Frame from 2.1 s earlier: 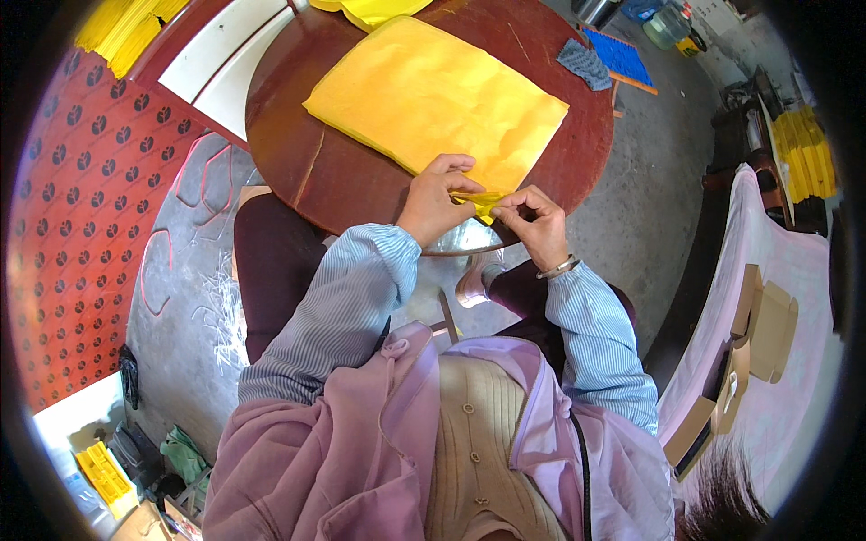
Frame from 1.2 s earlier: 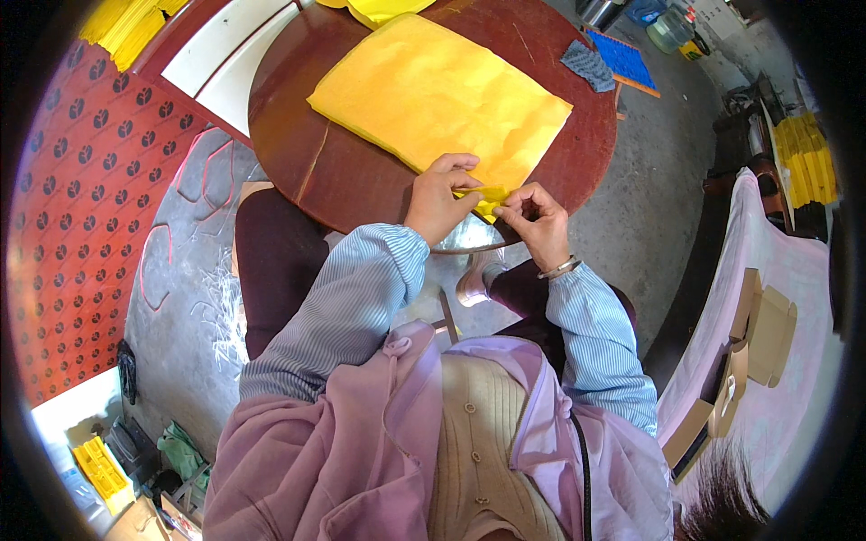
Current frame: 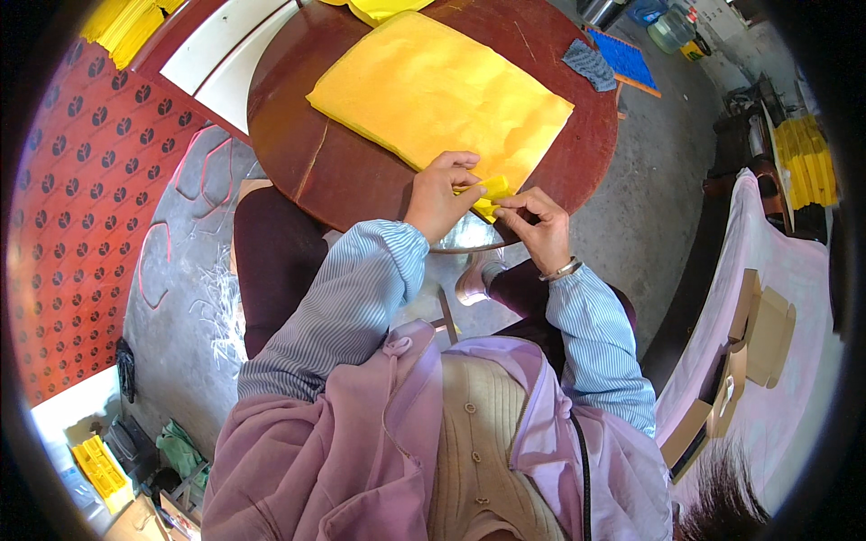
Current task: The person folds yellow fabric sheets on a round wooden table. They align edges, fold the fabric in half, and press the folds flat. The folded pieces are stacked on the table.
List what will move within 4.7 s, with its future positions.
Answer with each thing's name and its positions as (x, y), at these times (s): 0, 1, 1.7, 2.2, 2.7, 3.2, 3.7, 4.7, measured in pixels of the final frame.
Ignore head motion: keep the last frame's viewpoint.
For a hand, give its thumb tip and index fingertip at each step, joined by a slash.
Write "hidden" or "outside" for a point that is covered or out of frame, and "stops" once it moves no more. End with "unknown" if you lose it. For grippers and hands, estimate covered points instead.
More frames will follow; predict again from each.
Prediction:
yellow sheets with orange backing: (440, 103) (440, 103) (439, 103) (439, 102) (440, 103) (439, 102) (441, 98) (472, 125)
stack of flat yellow sheets: (434, 114) (434, 114) (434, 114) (434, 114) (434, 114) (434, 114) (435, 109) (470, 134)
left hand: (479, 192)/(475, 186) (477, 193)/(475, 186) (476, 192)/(477, 185) (473, 198)/(478, 188) (477, 192)/(476, 185) (473, 202)/(480, 189) (478, 196)/(479, 186) (398, 126)/(413, 81)
right hand: (499, 213)/(503, 204) (499, 213)/(503, 206) (499, 214)/(502, 206) (499, 212)/(503, 205) (499, 213)/(503, 205) (499, 211)/(503, 205) (499, 208)/(504, 181) (552, 216)/(535, 196)

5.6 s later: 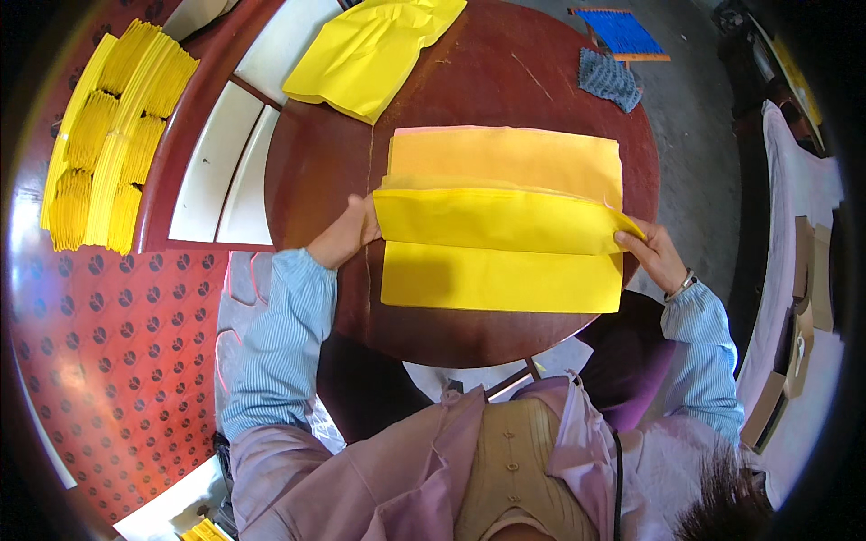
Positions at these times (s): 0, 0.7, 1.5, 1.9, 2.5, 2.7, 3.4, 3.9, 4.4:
left hand: (381, 192)/(409, 186) (413, 237)/(376, 186) (414, 237)/(373, 191) (412, 241)/(366, 190) (421, 237)/(367, 189) (422, 238)/(376, 185) (478, 225)/(457, 180) (485, 220)/(454, 174) (470, 219)/(428, 176)
right hand: (618, 233)/(606, 228) (617, 235)/(629, 215) (610, 236)/(631, 216) (611, 236)/(632, 216) (615, 230)/(630, 212) (613, 230)/(627, 212) (606, 224)/(617, 206) (507, 227)/(509, 188) (564, 228)/(575, 188)

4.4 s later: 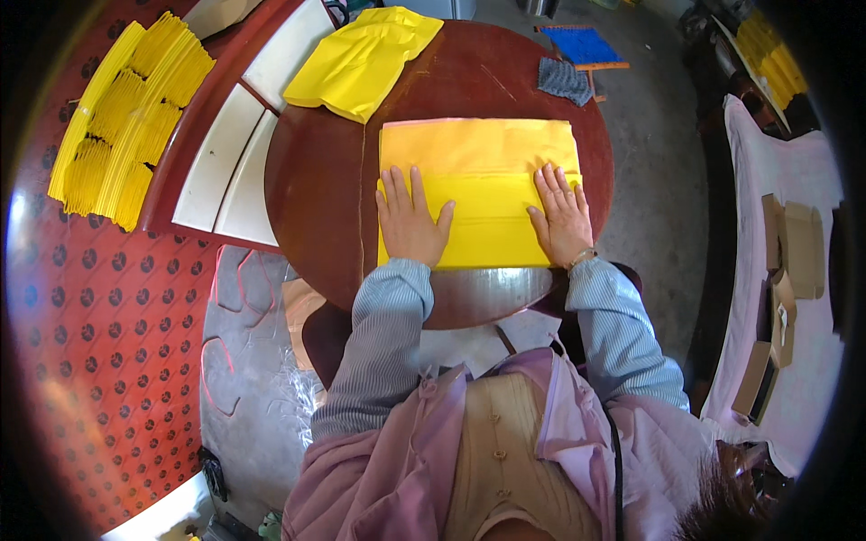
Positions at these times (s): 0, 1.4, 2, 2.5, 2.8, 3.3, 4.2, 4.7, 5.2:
yellow sheets with orange backing: (479, 169) (478, 130) (468, 145) (397, 281) (424, 275) (473, 264) (474, 260) (477, 252) (471, 255)
left hand: (448, 204)/(411, 167) (444, 166)/(437, 163) (432, 174)/(424, 162) (355, 275)/(372, 237) (384, 249)/(423, 222) (472, 212)/(486, 193) (457, 250)/(470, 220) (456, 253)/(468, 223) (377, 323)/(366, 308)
right hand: (531, 208)/(538, 174) (520, 164)/(527, 133) (517, 249)/(509, 239) (512, 213)/(510, 191) (546, 203)/(523, 186) (538, 198)/(531, 184) (587, 267)/(571, 235) (578, 276)/(575, 252) (576, 277)/(580, 236)

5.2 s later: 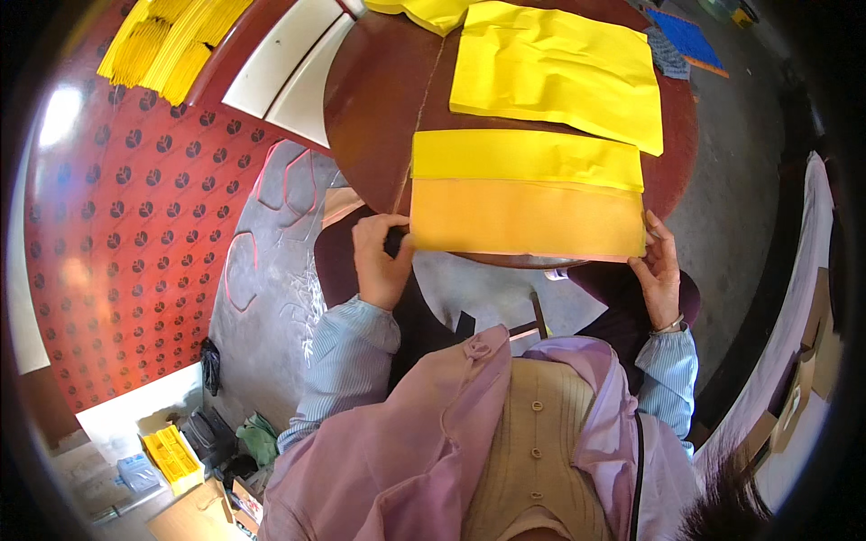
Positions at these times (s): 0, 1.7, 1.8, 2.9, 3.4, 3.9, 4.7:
yellow sheets with orange backing: (528, 193) (527, 191) (527, 191) (532, 196) (529, 194) (530, 177) (529, 172)
left hand: (409, 239)/(401, 219) (408, 224)/(405, 201) (414, 218)/(412, 194) (445, 193)/(463, 178) (428, 196)/(445, 187) (428, 212)/(435, 182) (431, 188)/(407, 164)
right hand: (631, 257)/(646, 214) (629, 252)/(651, 210) (629, 251)/(650, 209) (628, 258)/(628, 226) (630, 231)/(625, 220) (636, 208)/(638, 198) (632, 203)/(637, 195)

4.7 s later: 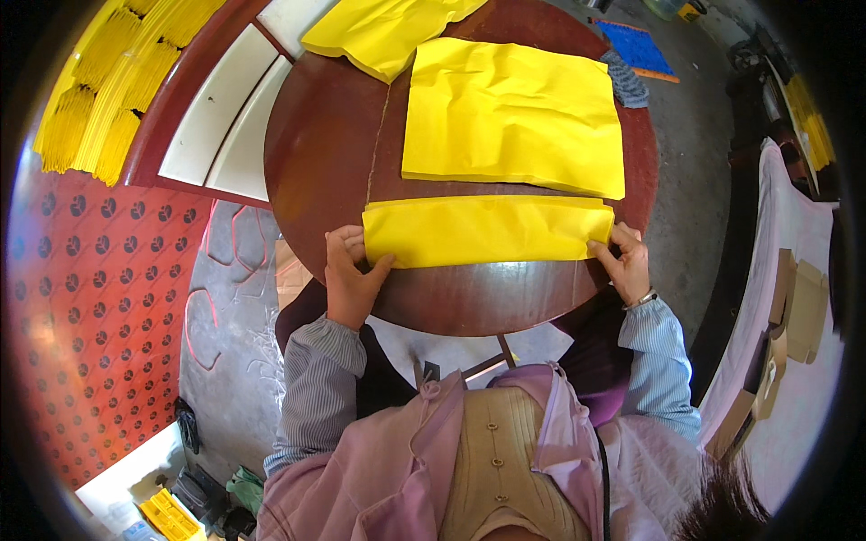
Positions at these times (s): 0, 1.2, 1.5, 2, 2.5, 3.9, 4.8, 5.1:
left hand: (387, 257)/(360, 234) (457, 255)/(455, 209) (497, 251)/(477, 199) (496, 248)/(477, 196) (452, 241)/(412, 194) (441, 281)/(453, 266) (440, 266)/(449, 247) (427, 279)/(431, 259)
right hand: (592, 245)/(596, 234) (586, 246)/(598, 243) (591, 246)/(601, 246) (535, 242)/(545, 213) (566, 234)/(582, 196) (484, 269)/(473, 253) (507, 268)/(495, 248) (511, 276)/(510, 264)

